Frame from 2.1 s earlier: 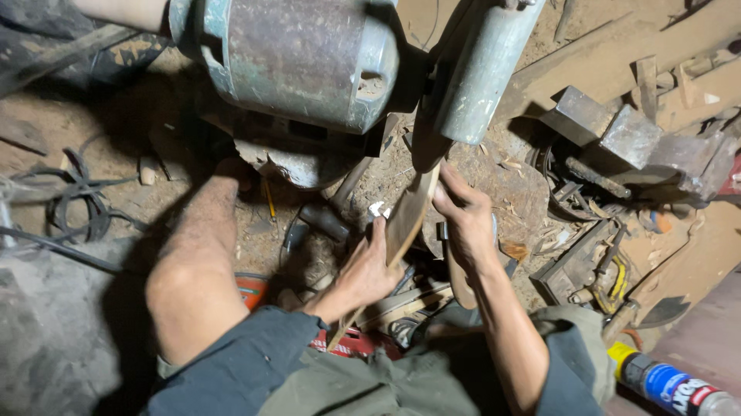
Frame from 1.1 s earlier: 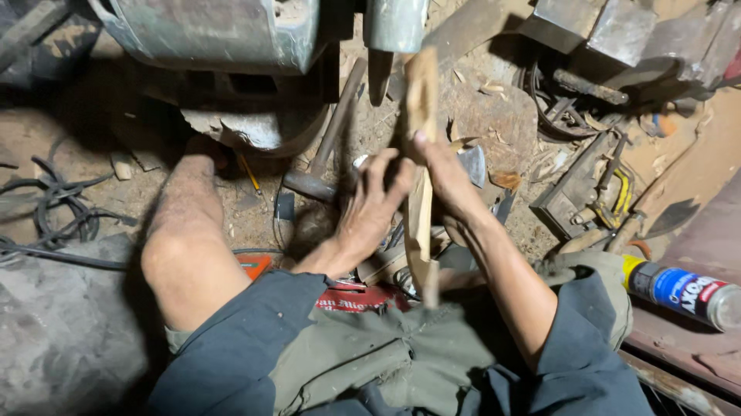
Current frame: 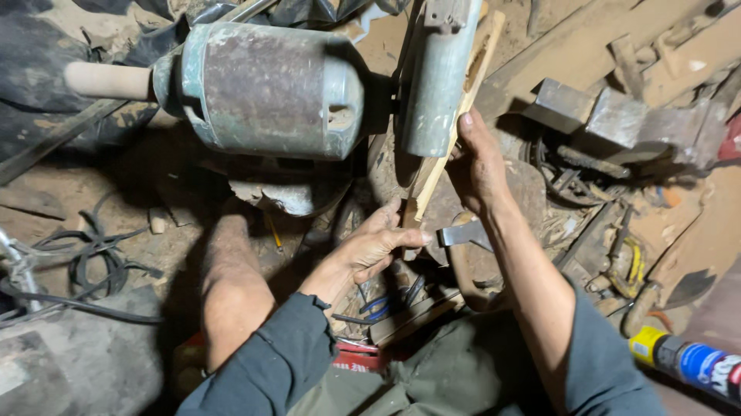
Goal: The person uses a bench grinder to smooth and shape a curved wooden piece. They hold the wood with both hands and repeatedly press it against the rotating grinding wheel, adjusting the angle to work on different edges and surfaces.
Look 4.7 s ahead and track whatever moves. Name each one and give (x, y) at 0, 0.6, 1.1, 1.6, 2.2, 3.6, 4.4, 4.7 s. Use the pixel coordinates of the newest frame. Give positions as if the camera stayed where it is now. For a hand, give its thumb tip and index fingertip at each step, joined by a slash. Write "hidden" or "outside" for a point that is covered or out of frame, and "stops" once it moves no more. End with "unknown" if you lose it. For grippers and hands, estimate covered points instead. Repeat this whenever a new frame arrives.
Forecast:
curved light wooden piece: (449, 139) (416, 182) (416, 186) (417, 181) (415, 189) (415, 184) stops
left hand: (429, 236)/(429, 201) (429, 221)/(429, 217) (430, 230)/(424, 217) (429, 233)/(425, 216) (431, 219)/(429, 224) (425, 221)/(423, 223) (422, 234)/(417, 220) (415, 244)/(414, 221)
right hand: (466, 116)/(445, 98) (437, 117)/(432, 96) (430, 128)/(423, 113) (428, 133)/(421, 118) (430, 126)/(421, 122) (436, 121)/(437, 95) (428, 141)/(430, 116) (421, 154)/(426, 123)

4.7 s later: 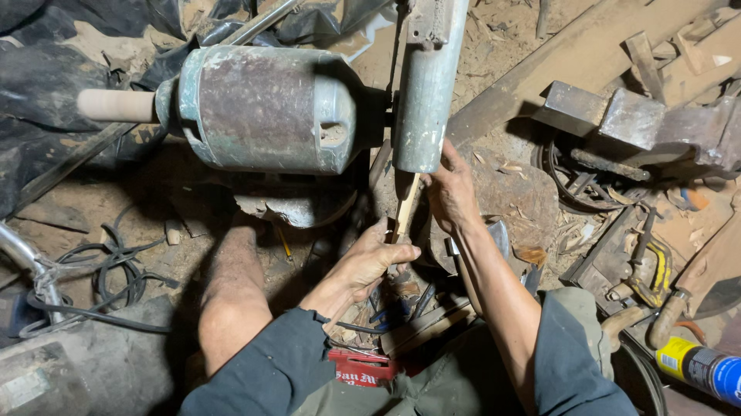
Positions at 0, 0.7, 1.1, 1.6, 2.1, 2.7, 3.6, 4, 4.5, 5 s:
curved light wooden piece: (410, 192) (424, 182) (415, 193) (414, 191) (409, 194) (407, 192) (412, 193) (412, 193) (408, 196) (407, 199)
left hand: (414, 253)/(414, 228) (429, 233)/(428, 224) (427, 225)/(429, 227) (423, 232)/(421, 225) (418, 247)/(415, 230) (412, 263)/(406, 249) (424, 224)/(422, 226) (424, 230)/(420, 228) (415, 248)/(414, 229) (409, 265)/(404, 245)
right hand: (420, 160)/(425, 127) (447, 140)/(452, 102) (433, 133)/(435, 106) (427, 143)/(431, 114) (420, 162)/(427, 130) (417, 174)/(424, 141) (429, 135)/(428, 109) (426, 142)/(426, 118) (422, 166)/(427, 139) (417, 178)/(419, 157)

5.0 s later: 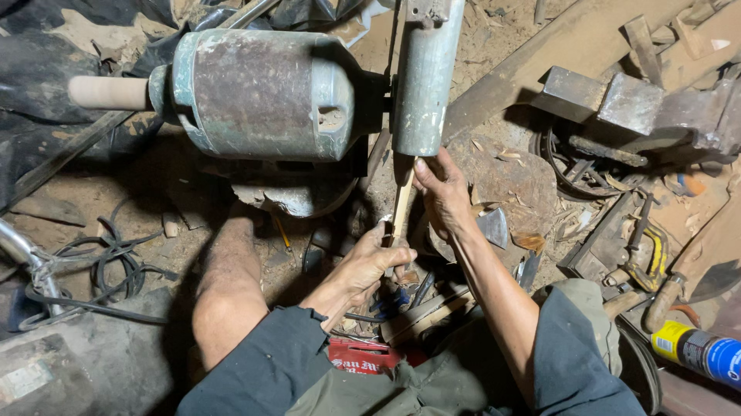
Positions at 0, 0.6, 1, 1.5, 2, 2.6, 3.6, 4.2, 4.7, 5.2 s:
curved light wooden piece: (406, 187) (421, 177) (411, 187) (413, 182) (407, 188) (436, 160) (414, 192) (412, 195) (408, 192) (405, 197)
left hand: (409, 253)/(403, 234) (427, 227)/(428, 213) (423, 210)/(424, 217) (425, 216)/(423, 216) (416, 237)/(411, 224) (413, 264)/(394, 232) (425, 217)/(427, 221) (424, 214)/(427, 219) (422, 223)/(420, 214) (413, 247)/(408, 232)
right hand: (417, 166)/(419, 145) (439, 136)/(441, 97) (428, 118)/(430, 92) (425, 124)/(430, 97) (419, 155)/(421, 129) (442, 178)/(438, 135) (438, 121)/(438, 100) (438, 121)/(433, 104) (429, 136)/(431, 114) (425, 163)/(424, 141)

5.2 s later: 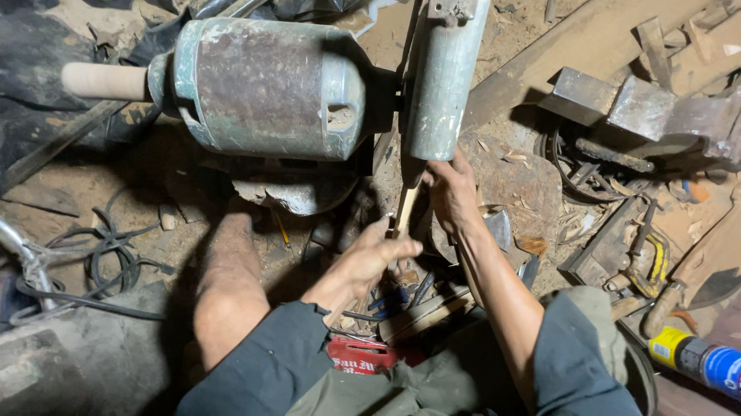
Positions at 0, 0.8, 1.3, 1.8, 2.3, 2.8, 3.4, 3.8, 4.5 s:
curved light wooden piece: (410, 196) (431, 178) (417, 189) (414, 189) (410, 195) (466, 154) (420, 188) stops
left hand: (417, 248)/(411, 232) (438, 219)/(433, 226) (427, 212)/(425, 220) (425, 223)/(419, 216) (418, 242)/(412, 237) (442, 247)/(410, 201) (434, 204)/(430, 219) (431, 210)/(425, 219) (425, 226)/(415, 222)
right hand: (431, 162)/(431, 140) (467, 119)/(462, 82) (443, 118)/(442, 92) (438, 133)/(439, 105) (429, 159)/(430, 135) (484, 153)/(465, 136) (448, 118)/(445, 91) (442, 122)/(441, 98) (434, 143)/(434, 118)

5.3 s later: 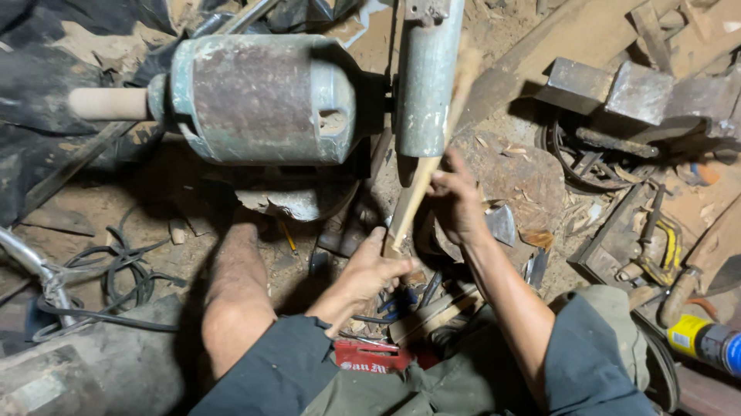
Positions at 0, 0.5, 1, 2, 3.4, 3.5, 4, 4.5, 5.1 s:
curved light wooden piece: (426, 171) (422, 190) (407, 193) (418, 192) (412, 199) (411, 198) (419, 189) (463, 176) (451, 172)
left hand: (416, 262)/(399, 231) (428, 224)/(423, 233) (415, 247)/(412, 237) (425, 233)/(422, 225) (419, 242)/(416, 244) (419, 248)/(415, 245) (419, 262)/(411, 260) (429, 262)/(396, 218) (433, 265)/(400, 222)
right hand: (431, 176)/(429, 142) (438, 134)/(434, 105) (420, 164)/(424, 126) (435, 149)/(435, 114) (427, 159)/(431, 122) (424, 166)/(429, 127) (431, 178)/(430, 149) (496, 194)/(469, 178) (479, 170)/(457, 151)

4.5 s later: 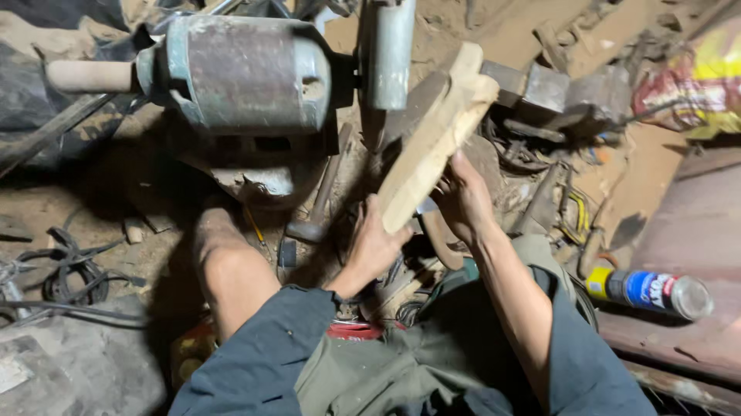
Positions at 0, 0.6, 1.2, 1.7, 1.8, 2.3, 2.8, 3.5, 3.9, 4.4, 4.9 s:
curved light wooden piece: (431, 150) (421, 147) (389, 165) (386, 174) (387, 174) (389, 168) (388, 168) (387, 176) (399, 151) (396, 158) (391, 169)
left hand: (408, 231)/(375, 197) (412, 232)/(378, 201) (400, 240)/(392, 225) (398, 252)/(393, 245) (400, 247)/(393, 241) (402, 200)/(397, 202) (399, 210)/(390, 209) (397, 232)/(392, 235) (405, 211)/(396, 205) (402, 201)/(397, 199) (400, 205)/(392, 192)
right hand: (460, 159)/(436, 152) (444, 139)/(424, 127) (398, 148)/(393, 130) (395, 161)/(393, 140) (394, 152)/(391, 135) (398, 121)/(392, 108) (395, 130)/(393, 110) (399, 141)/(394, 127) (410, 129)/(417, 107) (411, 106)/(405, 84) (402, 113)/(400, 94)

